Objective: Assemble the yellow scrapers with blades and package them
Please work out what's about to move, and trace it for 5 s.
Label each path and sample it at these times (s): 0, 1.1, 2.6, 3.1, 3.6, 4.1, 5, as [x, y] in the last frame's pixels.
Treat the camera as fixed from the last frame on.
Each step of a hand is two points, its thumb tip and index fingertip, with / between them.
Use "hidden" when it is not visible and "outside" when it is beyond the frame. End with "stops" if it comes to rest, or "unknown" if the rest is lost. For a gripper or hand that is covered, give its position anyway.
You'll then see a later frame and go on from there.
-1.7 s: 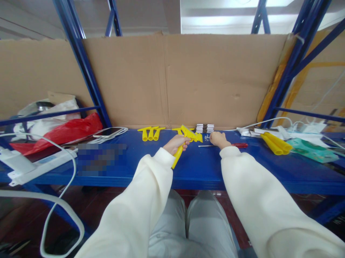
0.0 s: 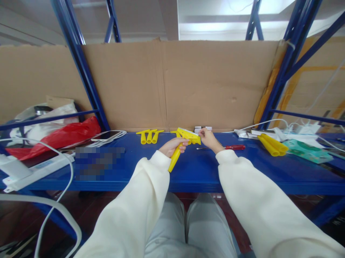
yellow scraper with blade: [180, 147] [179, 146] [177, 139] [175, 138] [175, 136] [176, 136] [178, 137]
left hand: [191, 141]/[186, 139] [187, 140]/[185, 138] [188, 137]/[182, 136] [185, 135]/[178, 134] [185, 134]/[176, 134] [187, 135]/[182, 135] [190, 137]/[183, 137]
right hand: [201, 134]/[197, 133] [190, 132]/[191, 134] [189, 132]/[189, 134] [191, 129]/[190, 131] [192, 128]/[191, 129] [191, 129]/[191, 131] [188, 130]/[191, 128]

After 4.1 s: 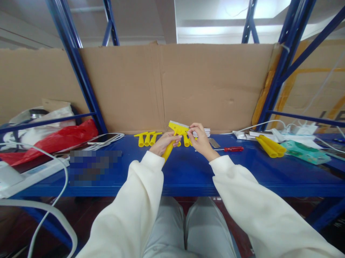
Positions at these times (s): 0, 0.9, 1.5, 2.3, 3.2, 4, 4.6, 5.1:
right hand: [189, 132]/[189, 134] [186, 133]/[190, 130] [183, 137]/[189, 135] [184, 138]/[188, 135] [192, 130]/[189, 132] [188, 133]/[186, 134] stops

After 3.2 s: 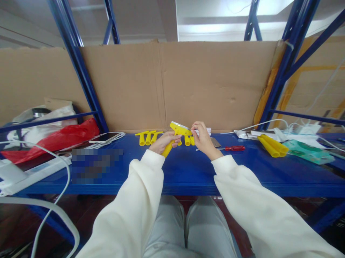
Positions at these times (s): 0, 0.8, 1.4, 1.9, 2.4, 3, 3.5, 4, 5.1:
red-handled screwdriver: [226, 149] [226, 149] [226, 149] [226, 149] [226, 149] [226, 149] [222, 150] [218, 148] [209, 143]
left hand: [185, 137]/[177, 137] [185, 137]/[177, 138] [186, 135]/[177, 137] [188, 136]/[179, 137] [186, 137]/[180, 137] [178, 138]/[174, 137] [176, 140]/[174, 139] stops
right hand: [193, 129]/[190, 131] [189, 132]/[187, 133] [189, 132]/[187, 135] [189, 133]/[188, 136] [188, 134]/[190, 131] [201, 128]/[202, 123] [223, 152]/[223, 151] [217, 151]/[221, 149] [211, 145]/[213, 145]

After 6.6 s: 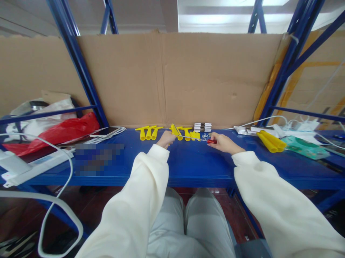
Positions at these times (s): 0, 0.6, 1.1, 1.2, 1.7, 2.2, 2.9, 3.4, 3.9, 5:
yellow scraper with blade: [173, 134] [173, 136] [172, 141] stops

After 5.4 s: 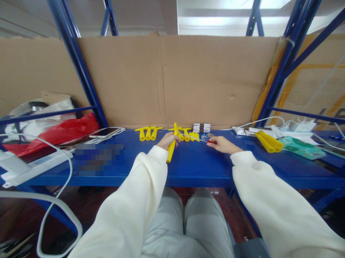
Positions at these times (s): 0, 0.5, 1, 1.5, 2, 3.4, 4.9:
yellow scraper with blade: [174, 142] [174, 142] [174, 142] [172, 142] [181, 134] [185, 136] [185, 135]
left hand: [179, 140]/[179, 136] [179, 140]/[179, 136] [180, 140]/[179, 136] [178, 135]/[177, 131] [180, 138]/[187, 130] [183, 141]/[190, 136] [182, 139]/[189, 134]

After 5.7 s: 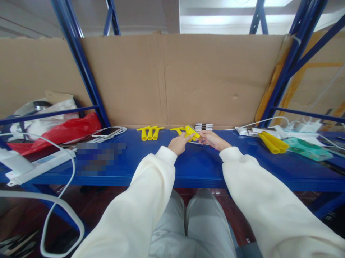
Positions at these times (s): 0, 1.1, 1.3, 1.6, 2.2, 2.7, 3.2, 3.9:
yellow scraper with blade: [188, 135] [190, 135] [191, 136] [192, 136] [192, 136] [189, 135] [190, 135] [186, 142]
left hand: [183, 142]/[193, 135] [183, 143]/[196, 137] [183, 143]/[196, 137] [184, 143]/[197, 138] [184, 143]/[197, 138] [183, 141]/[194, 135] [184, 141]/[195, 134] [193, 139]/[190, 127]
right hand: [197, 134]/[196, 136] [198, 136]/[200, 139] [199, 137]/[200, 140] [198, 138]/[200, 140] [198, 138]/[201, 140] [213, 137]/[212, 139] [210, 136]/[206, 137] [211, 136]/[208, 138]

